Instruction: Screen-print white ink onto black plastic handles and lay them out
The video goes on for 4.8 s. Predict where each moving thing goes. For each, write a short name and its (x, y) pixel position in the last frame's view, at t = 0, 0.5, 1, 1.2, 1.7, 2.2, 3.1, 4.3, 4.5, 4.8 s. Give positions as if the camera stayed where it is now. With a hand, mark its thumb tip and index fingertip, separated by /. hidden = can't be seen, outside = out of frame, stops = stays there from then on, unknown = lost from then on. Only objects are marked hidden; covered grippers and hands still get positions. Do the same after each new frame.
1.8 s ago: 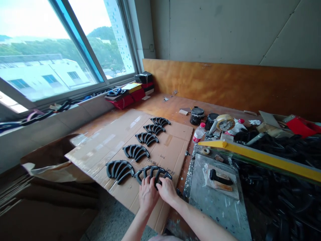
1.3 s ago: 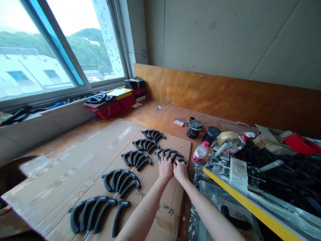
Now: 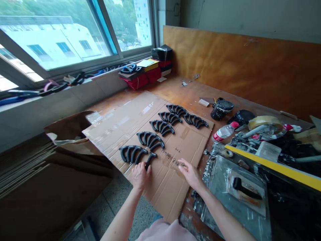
screen-printing frame with green mesh: (273, 167) (273, 167) (310, 183) (285, 208) (239, 205) (239, 205) (275, 228) (316, 180) (316, 180) (320, 180)
small squeegee: (268, 151) (268, 151) (268, 151) (268, 151) (251, 167) (245, 184) (258, 164) stops
black plastic handle: (246, 190) (246, 190) (246, 190) hidden hidden hidden hidden hidden (187, 185) (187, 185)
black plastic handle: hidden hidden hidden hidden hidden hidden hidden hidden (284, 218) (246, 191)
left hand: (148, 166)/(145, 164) (145, 165)/(137, 162) (258, 164)/(256, 164) (253, 179)/(246, 177) (219, 196)/(210, 182) (217, 196)/(211, 185) (241, 197)/(232, 189) unknown
right hand: (180, 167)/(177, 161) (218, 204)/(213, 194) (303, 240)/(288, 225) outside/(317, 225) (255, 176)/(254, 168) (257, 196)/(249, 193) (305, 176)/(306, 168) outside (285, 227)/(281, 213) (248, 196)/(243, 190)

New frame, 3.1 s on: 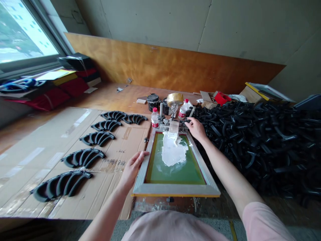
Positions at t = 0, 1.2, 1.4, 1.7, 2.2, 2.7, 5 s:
screen-printing frame with green mesh: (175, 161) (174, 122) (174, 122) (178, 121) (171, 163) (172, 163) (174, 121)
small squeegee: (174, 129) (174, 129) (174, 129) (174, 129) (174, 129) (173, 152) hidden
black plastic handle: hidden hidden (189, 153) (171, 150) hidden hidden hidden
right hand: (187, 124)/(188, 119) (205, 168)/(202, 167) (191, 158)/(188, 151) (173, 154)/(170, 152) (190, 137)/(190, 131) (175, 152)/(173, 154) (191, 157)/(188, 153)

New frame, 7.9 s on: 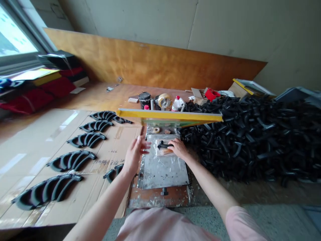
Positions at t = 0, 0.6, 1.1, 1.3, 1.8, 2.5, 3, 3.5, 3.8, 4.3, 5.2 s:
screen-printing frame with green mesh: (170, 119) (170, 119) (170, 119) (171, 119) (164, 158) (163, 158) (166, 153) (171, 118) stops
small squeegee: hidden hidden hidden hidden (163, 127) (162, 143) (163, 123) stops
black plastic handle: (165, 145) (102, 189) (104, 184) stops
black plastic handle: hidden (210, 138) (172, 145) (165, 147) hidden hidden hidden (163, 144) (132, 176) (98, 191) (91, 192)
left hand: (142, 139)/(149, 140) (107, 186)/(106, 194) unknown
right hand: (167, 149)/(167, 146) (205, 143)/(204, 146) (176, 146)/(172, 143) (168, 149)/(163, 147) (176, 129)/(175, 122) (168, 144)/(164, 146) (173, 121)/(172, 116) (166, 150)/(166, 148) (169, 155)/(168, 153) (198, 131)/(199, 131) (199, 137)/(200, 132)

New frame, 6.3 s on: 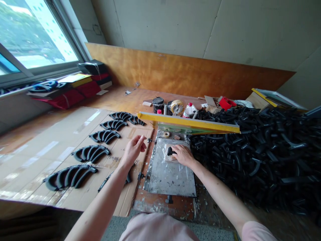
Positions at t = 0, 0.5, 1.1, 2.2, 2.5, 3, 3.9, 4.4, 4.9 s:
screen-printing frame with green mesh: (186, 125) (175, 159) (171, 164) (186, 129) (196, 125) stops
small squeegee: (175, 129) (175, 129) (173, 149) hidden hidden hidden hidden (174, 124) (174, 124)
black plastic handle: (129, 171) (129, 171) (129, 171) (129, 171) (129, 171) (129, 171) (130, 167) (133, 151) (142, 129)
black plastic handle: (121, 174) (121, 174) (121, 174) (121, 174) (121, 174) (121, 174) (122, 171) (125, 151) (137, 128)
black plastic handle: (114, 180) (114, 180) (114, 180) (114, 180) (114, 180) (114, 180) (114, 173) (119, 151) (133, 128)
black plastic handle: (105, 186) (105, 186) (105, 186) (105, 186) (105, 186) (105, 186) (104, 178) (111, 152) (128, 128)
black plastic handle: (172, 152) hidden hidden (175, 152) (173, 151) (108, 196) (98, 185) (106, 157) (123, 131)
left hand: (145, 136)/(147, 140) (146, 152)/(151, 151) (151, 166)/(150, 161) (146, 124)/(152, 128) (157, 148)/(161, 150) (113, 190)/(118, 194) (123, 180)/(118, 176) (123, 161)/(124, 156) (137, 134)/(136, 133)
right hand: (174, 155)/(170, 149) (196, 142)/(194, 142) (177, 149)/(175, 150) (190, 144)/(189, 143) (176, 156)/(175, 154) (136, 185)/(134, 181) (126, 179)/(126, 177) (127, 161)/(126, 160) (134, 133)/(137, 133)

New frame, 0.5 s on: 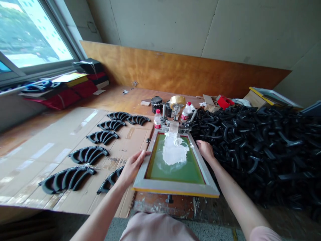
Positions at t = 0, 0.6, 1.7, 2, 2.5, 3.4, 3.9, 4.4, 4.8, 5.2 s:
screen-printing frame with green mesh: (175, 159) (171, 164) (185, 129) (195, 124) stops
small squeegee: (174, 128) (172, 148) hidden hidden hidden hidden (173, 123) stops
black plastic handle: (128, 171) (128, 171) (128, 171) (128, 171) (128, 171) (129, 168) (132, 151) (141, 129) stops
black plastic handle: (121, 175) (121, 175) (121, 175) (121, 175) (121, 175) (121, 171) (124, 152) (136, 128) stops
black plastic handle: (113, 181) (113, 181) (113, 181) (113, 181) (113, 181) (113, 174) (117, 152) (131, 128) stops
black plastic handle: (103, 187) (103, 187) (103, 187) (103, 187) (103, 187) (103, 180) (109, 153) (126, 128) (128, 130) (128, 130)
black plastic handle: hidden hidden (174, 152) (172, 151) (107, 197) (97, 187) (105, 158) (122, 131) stops
left hand: (145, 152)/(150, 151) (150, 166)/(150, 161) (145, 125)/(151, 128) (157, 148)/(161, 150) (112, 192)/(118, 195) (123, 181)/(117, 177) (122, 162)/(122, 156) (136, 134)/(135, 133) (138, 151)/(134, 145) (136, 171)/(137, 168)
right hand: (196, 141)/(193, 141) (177, 149)/(174, 150) (190, 143)/(188, 142) (176, 156)/(175, 154) (136, 186)/(133, 182) (126, 179)/(126, 178) (126, 161)/(126, 160) (132, 134)/(136, 133) (157, 154)/(155, 152) (199, 161)/(195, 155)

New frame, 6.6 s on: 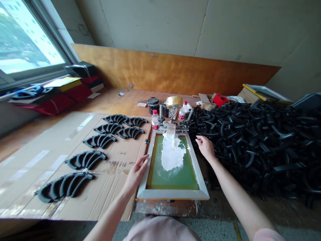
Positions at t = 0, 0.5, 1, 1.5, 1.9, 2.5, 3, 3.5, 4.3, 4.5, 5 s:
screen-printing frame with green mesh: (173, 163) (171, 164) (170, 164) (170, 163) (171, 164) (181, 126) (169, 123) (169, 123) (174, 161) (171, 163) (171, 164)
small squeegee: (171, 131) (171, 139) (171, 139) (171, 155) (172, 155) (171, 117) (171, 117) (171, 117) (171, 117) (171, 131) (172, 148)
black plastic handle: hidden hidden hidden hidden hidden (173, 151) (145, 167) (131, 177) (128, 175) stops
left hand: (147, 160)/(149, 156) (150, 166)/(149, 160) (149, 166)/(149, 160) (150, 166)/(149, 160) (150, 165)/(149, 160) (141, 126)/(148, 128) (149, 168)/(150, 178) (137, 160)/(134, 166) (145, 157)/(149, 155) (150, 167)/(148, 160) (149, 167)/(149, 162)
right hand: (194, 140)/(193, 136) (173, 141)/(174, 139) (175, 141)/(172, 142) (176, 154)/(173, 156) (174, 152)/(172, 154) (187, 141)/(187, 139) (171, 171)/(171, 169) (206, 153)/(204, 150) (195, 139)/(193, 136) (175, 135)/(176, 126) (174, 151)/(174, 153)

